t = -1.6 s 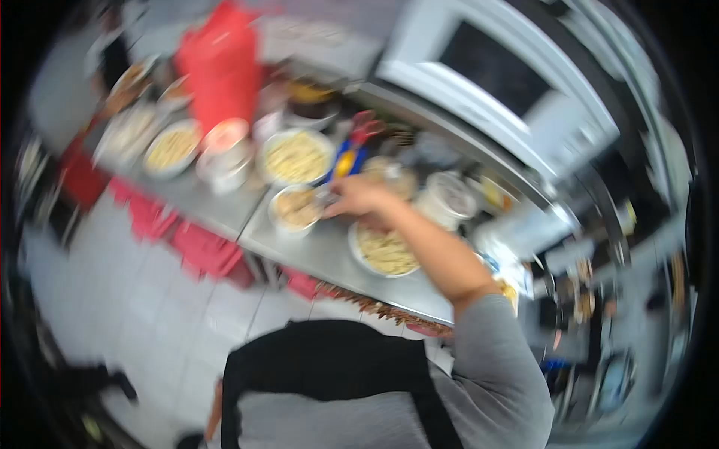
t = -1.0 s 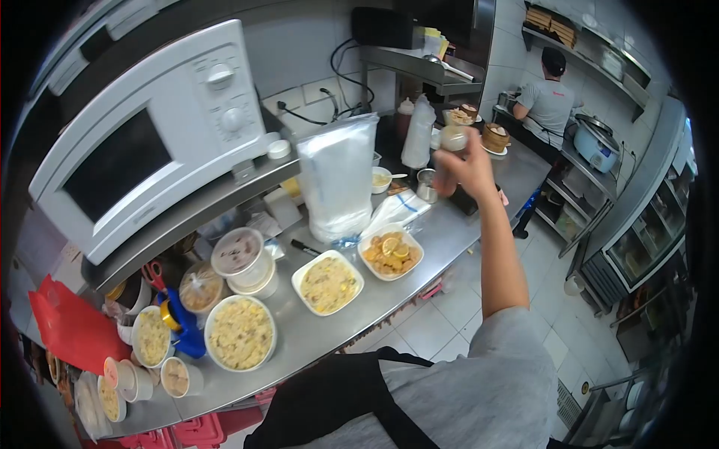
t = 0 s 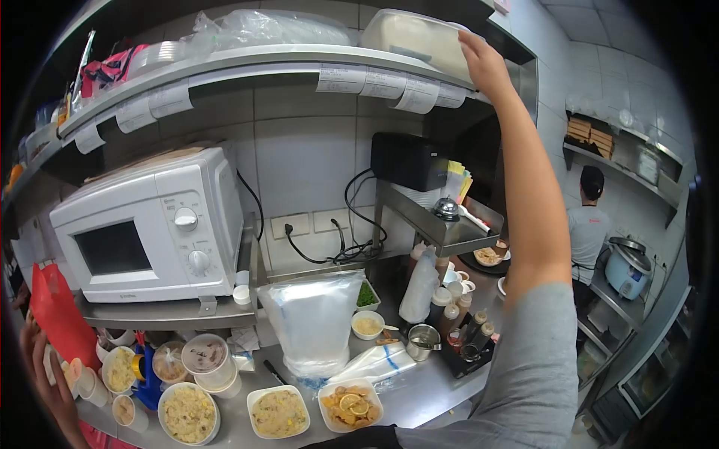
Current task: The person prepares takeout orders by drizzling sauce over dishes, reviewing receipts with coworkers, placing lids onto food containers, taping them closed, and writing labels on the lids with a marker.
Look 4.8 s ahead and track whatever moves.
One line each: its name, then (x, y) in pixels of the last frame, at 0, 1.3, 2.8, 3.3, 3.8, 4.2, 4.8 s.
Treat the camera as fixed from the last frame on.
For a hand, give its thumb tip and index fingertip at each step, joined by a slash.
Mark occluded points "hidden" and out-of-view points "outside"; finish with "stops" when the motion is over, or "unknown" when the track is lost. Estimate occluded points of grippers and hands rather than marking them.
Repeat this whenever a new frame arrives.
small clear round lid: hidden (526, 49) (436, 213) outside (123, 408) (128, 417) (136, 420)
translucent plastic storage box: (418, 45) (493, 63) hidden hidden hidden hidden hidden
left hand: (47, 359)/(40, 334) (505, 56)/(510, 40) (429, 249)/(412, 230) outside (108, 413)/(104, 408) (119, 419)/(105, 400) (125, 431)/(108, 397)
right hand: (466, 47)/(463, 35) (520, 48)/(520, 42) (471, 197)/(475, 177) outside (117, 393)/(115, 390) (119, 402)/(116, 397) (129, 406)/(131, 406)

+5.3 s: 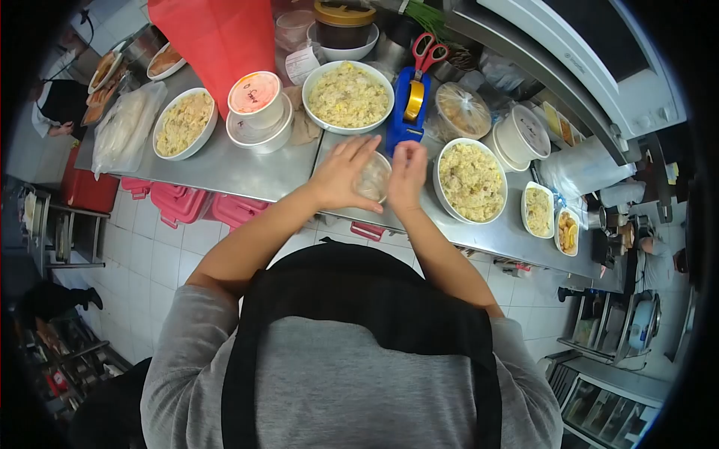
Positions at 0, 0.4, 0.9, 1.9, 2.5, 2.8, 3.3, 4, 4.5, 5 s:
black marker: (536, 170) (536, 170) (536, 170) (536, 170) (536, 170) (544, 181) (565, 212) (546, 166) (399, 164) (403, 163)
black marker cap: (533, 162) (533, 162) (533, 162) (533, 162) (533, 162) (540, 172) (558, 203) (420, 229) (395, 222) (394, 223)
strip of clear tape: hidden hidden (414, 212) (363, 174) hidden hidden hidden hidden hidden hidden
left hand: (379, 193)/(377, 141) (409, 107)/(409, 146) (420, 144)/(406, 145) (331, 163)/(328, 156) (356, 161)/(353, 149) (407, 189)/(401, 147) (506, 230)/(526, 202) (425, 239)/(415, 225) (400, 232)/(387, 219) (401, 232)/(386, 223)
right hand: (403, 146)/(407, 145) (417, 115)/(431, 110) (418, 259)/(444, 241) (395, 179)/(401, 172) (506, 195)/(501, 187) (535, 173)/(537, 169) (561, 206)/(563, 194) (583, 139)/(549, 151) (378, 155)/(387, 161) (385, 150)/(393, 159)

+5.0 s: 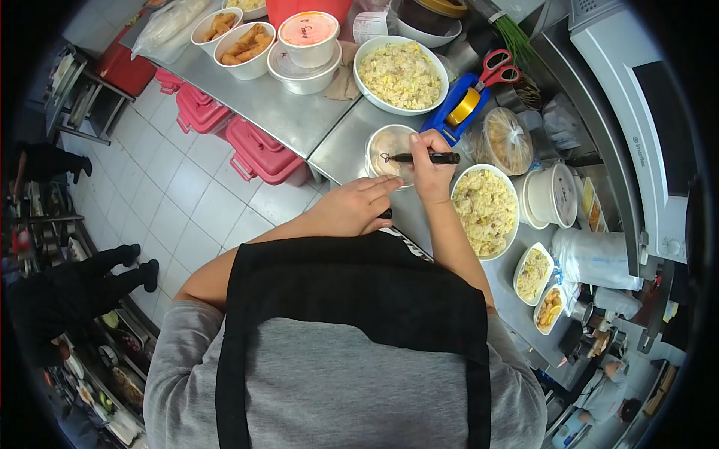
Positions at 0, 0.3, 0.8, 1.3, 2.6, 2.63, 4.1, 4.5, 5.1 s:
small white paper cup of dumplings: (392, 155) (392, 155) (392, 155) (392, 155) (392, 155) (392, 155) (295, 36) stops
small clear round lid: (393, 153) (393, 153) (393, 153) (393, 153) (393, 153) (393, 153) (302, 29) hidden hidden
black marker: (424, 158) (428, 158) (433, 154) (445, 151) (525, 317) (523, 310) hidden hidden hidden
black marker cap: (385, 213) (385, 213) (380, 212) (372, 210) (460, 284) (467, 285) hidden hidden hidden
lidded cup of orange sauce: (309, 37) (309, 37) (309, 37) (309, 37) (309, 37) (309, 37) outside (296, 3) (296, 3)
white paper bowl of spring rolls: (246, 49) (246, 49) (246, 49) (246, 49) (246, 49) (246, 49) (246, 49) (246, 49) (235, 63)
white paper bowl of spring rolls: (217, 29) (217, 29) (217, 29) (217, 29) (217, 29) (217, 29) (217, 29) (214, 29) (175, 73)
left hand: (389, 226)/(378, 210) (388, 227)/(377, 209) (387, 226)/(381, 210) (386, 226)/(383, 209) (509, 340)/(528, 306) (514, 331)/(531, 298) (273, 14)/(263, 24) (196, 22)/(184, 31) (152, 77)/(151, 83)
right hand: (411, 137)/(415, 150) (417, 136)/(420, 151) (430, 134)/(431, 150) (443, 132)/(441, 148) (528, 318)/(536, 316) (528, 309)/(535, 308) outside outside/(329, 3) (238, 79)/(237, 91)

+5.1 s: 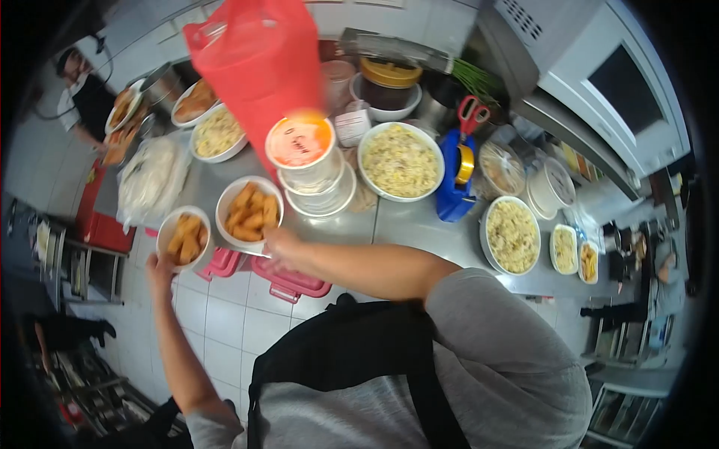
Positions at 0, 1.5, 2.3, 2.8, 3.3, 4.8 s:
white paper bowl of spring rolls: (249, 213) (453, 254) stops
white paper bowl of spring rolls: (185, 238) (376, 235) stops

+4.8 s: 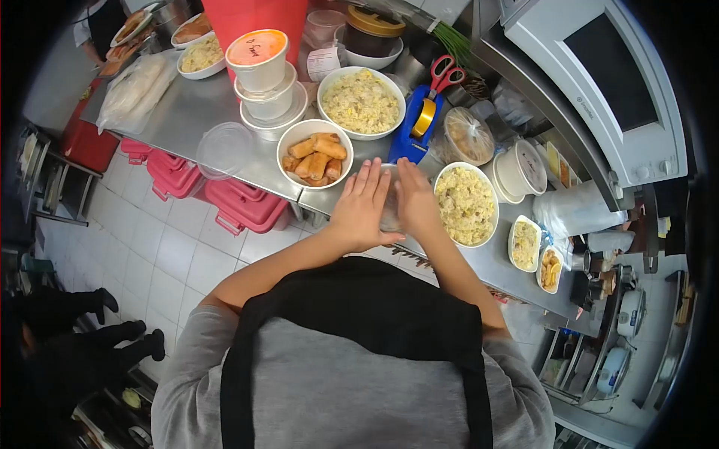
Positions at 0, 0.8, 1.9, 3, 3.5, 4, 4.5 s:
large clear round lid: (226, 149) (216, 158) (306, 164) (307, 154) stops
strip of clear tape: hidden hidden hidden hidden (409, 230) (415, 172) (388, 198)
left hand: (400, 237)/(386, 171) (197, 175)/(194, 175) (275, 173)/(270, 144) (416, 122)/(408, 150) (414, 153)/(400, 146) (367, 143)/(352, 142) (349, 213)/(339, 201)
right hand: (396, 190)/(402, 165) (358, 123)/(353, 111) (317, 151)/(315, 121) (424, 133)/(437, 132) (413, 267)/(433, 243) (462, 203)/(467, 185) (431, 177)/(438, 167)

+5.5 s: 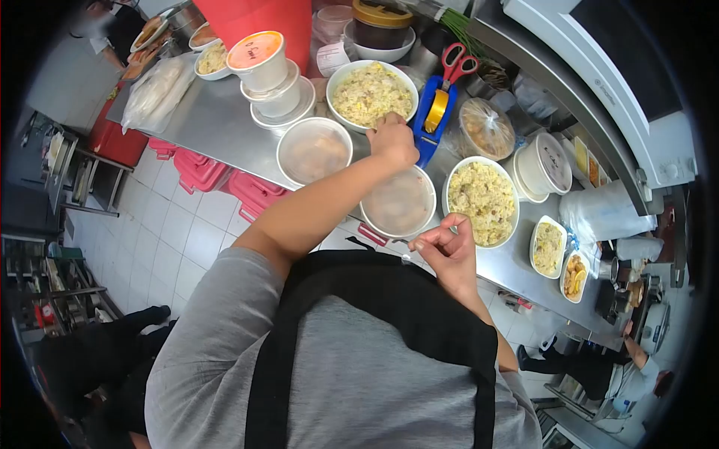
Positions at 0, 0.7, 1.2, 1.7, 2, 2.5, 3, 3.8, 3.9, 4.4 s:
black marker: hidden hidden hidden hidden (570, 248) (509, 191) (412, 202) (421, 200) (426, 199) (432, 199)
black marker cap: hidden hidden hidden hidden (545, 235) (395, 249) (372, 249) stops
strip of clear tape: (413, 213) (311, 152) hidden hidden hidden hidden hidden hidden hidden hidden
left hand: (414, 144)/(408, 137) (276, 166)/(264, 163) (360, 173)/(353, 127) (437, 197)/(431, 163) (513, 255)/(517, 220) (405, 261)/(396, 245) (377, 261)/(371, 243) stops
right hand: (419, 243)/(442, 225) (356, 128)/(355, 120) (564, 203)/(561, 194) (565, 205)/(565, 191) (589, 245)/(568, 240) (557, 180)/(520, 190) (397, 188)/(401, 195) (410, 183)/(413, 194) (413, 182)/(416, 193) (421, 181)/(423, 192)

